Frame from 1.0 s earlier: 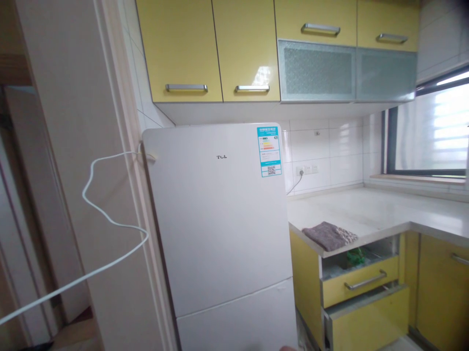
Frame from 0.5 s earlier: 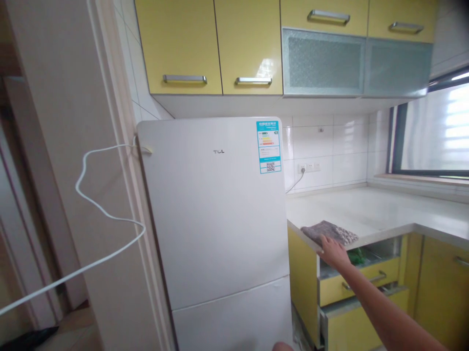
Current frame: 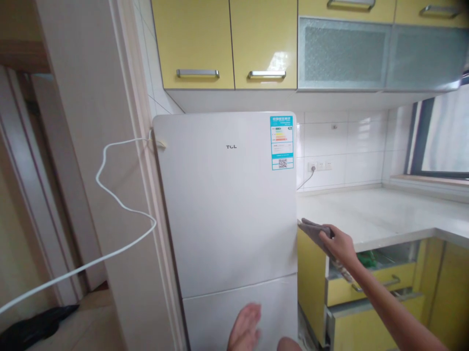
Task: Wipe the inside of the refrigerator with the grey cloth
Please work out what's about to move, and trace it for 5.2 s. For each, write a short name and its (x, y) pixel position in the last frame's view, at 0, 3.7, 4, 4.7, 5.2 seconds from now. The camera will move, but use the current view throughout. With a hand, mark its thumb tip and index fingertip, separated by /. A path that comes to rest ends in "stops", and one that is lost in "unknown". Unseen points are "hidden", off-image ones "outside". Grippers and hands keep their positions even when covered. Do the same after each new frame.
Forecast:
grey patterned cloth: (320, 237) hidden hidden (352, 273) (355, 273)
white upper refrigerator door: (230, 203) (392, 217) (371, 189) (345, 180) (347, 186)

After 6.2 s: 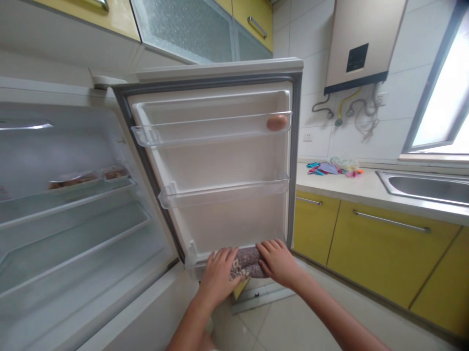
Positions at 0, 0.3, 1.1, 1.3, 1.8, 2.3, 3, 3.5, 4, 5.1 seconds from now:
grey patterned cloth: (243, 263) (221, 270) (251, 265) (258, 264) (196, 272) (204, 274) (252, 262) (200, 273) (252, 261) (234, 265)
white upper refrigerator door: (218, 172) (222, 171) (229, 173) (231, 172) (233, 171) (234, 170) (232, 171) (232, 170) (231, 171) (235, 171)
left hand: (237, 274)/(238, 250) (197, 272)/(205, 264) (189, 274)/(200, 267) (188, 280)/(198, 262) (187, 284)/(185, 255) (192, 278)/(192, 261) (189, 272)/(195, 269) (180, 281)/(190, 259) (191, 271)/(195, 268) (188, 274)/(194, 270)
right hand: (260, 262)/(255, 249) (230, 274)/(233, 259) (255, 271)/(256, 260) (266, 266)/(267, 258) (194, 282)/(198, 266) (202, 279)/(208, 267) (253, 265)/(253, 255) (199, 279)/(202, 266) (255, 260)/(249, 248) (238, 266)/(232, 265)

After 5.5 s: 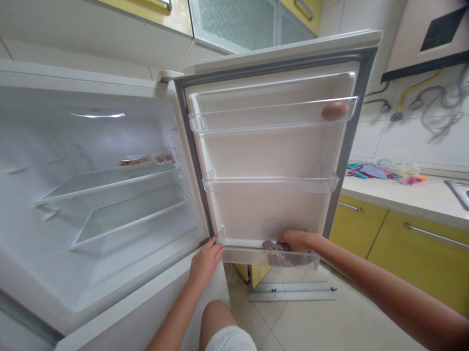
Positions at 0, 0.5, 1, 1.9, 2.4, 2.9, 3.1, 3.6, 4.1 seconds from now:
grey patterned cloth: (284, 253) (237, 250) (310, 231) (301, 264) (312, 267) (323, 270) (329, 272) (308, 245) (256, 251)
right hand: (290, 253)/(282, 253) (237, 250)/(231, 241) (319, 232)/(320, 215) (308, 256)/(300, 254) unknown

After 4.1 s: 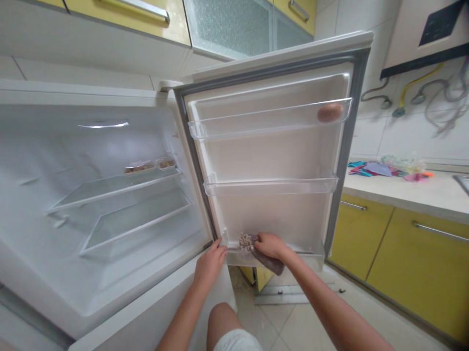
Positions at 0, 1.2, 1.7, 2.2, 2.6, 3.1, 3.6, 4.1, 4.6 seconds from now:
grey patterned cloth: (259, 253) (245, 233) (263, 227) (279, 222) (291, 218) (254, 209) (240, 213) (265, 213) (291, 223)
left hand: (224, 253)/(228, 251) (252, 235)/(250, 227) unknown
right hand: (258, 243)/(258, 244) (248, 230)/(246, 216) (323, 211)/(323, 201) (350, 193)/(340, 186) (351, 196)/(343, 188) (347, 196)/(342, 187) (329, 203)/(343, 187) (319, 206)/(345, 187) (320, 205)/(344, 187)

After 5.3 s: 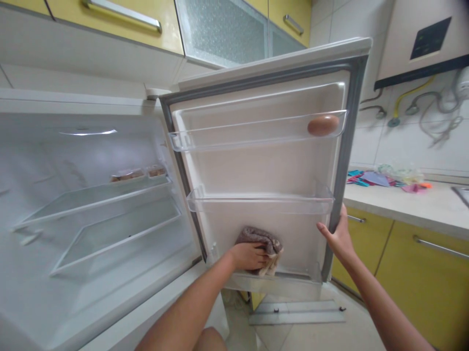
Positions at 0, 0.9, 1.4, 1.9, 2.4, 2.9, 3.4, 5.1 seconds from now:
grey patterned cloth: (260, 250) (232, 224) (259, 232) (287, 240) (241, 222) (248, 224) (255, 227) (276, 234)
left hand: (262, 265)/(267, 272) (242, 228)/(233, 214) unknown

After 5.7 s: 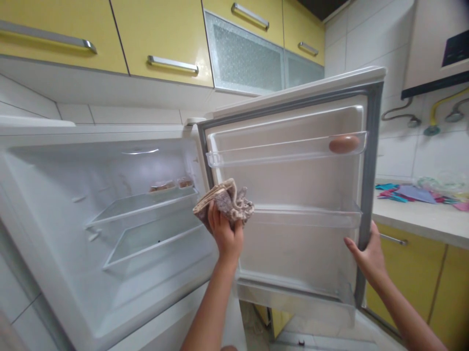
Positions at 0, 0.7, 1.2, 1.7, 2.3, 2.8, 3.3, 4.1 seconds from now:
grey patterned cloth: (224, 205) (342, 209) (284, 211) (238, 210) (314, 207) (283, 204) (256, 204) (326, 206)
left hand: (239, 214)/(229, 201) (378, 212)/(356, 204) (301, 218)/(285, 208) (243, 205)/(244, 201) (317, 211)/(317, 199) (286, 209)/(280, 199) (255, 208)/(255, 201) (328, 211)/(316, 203)

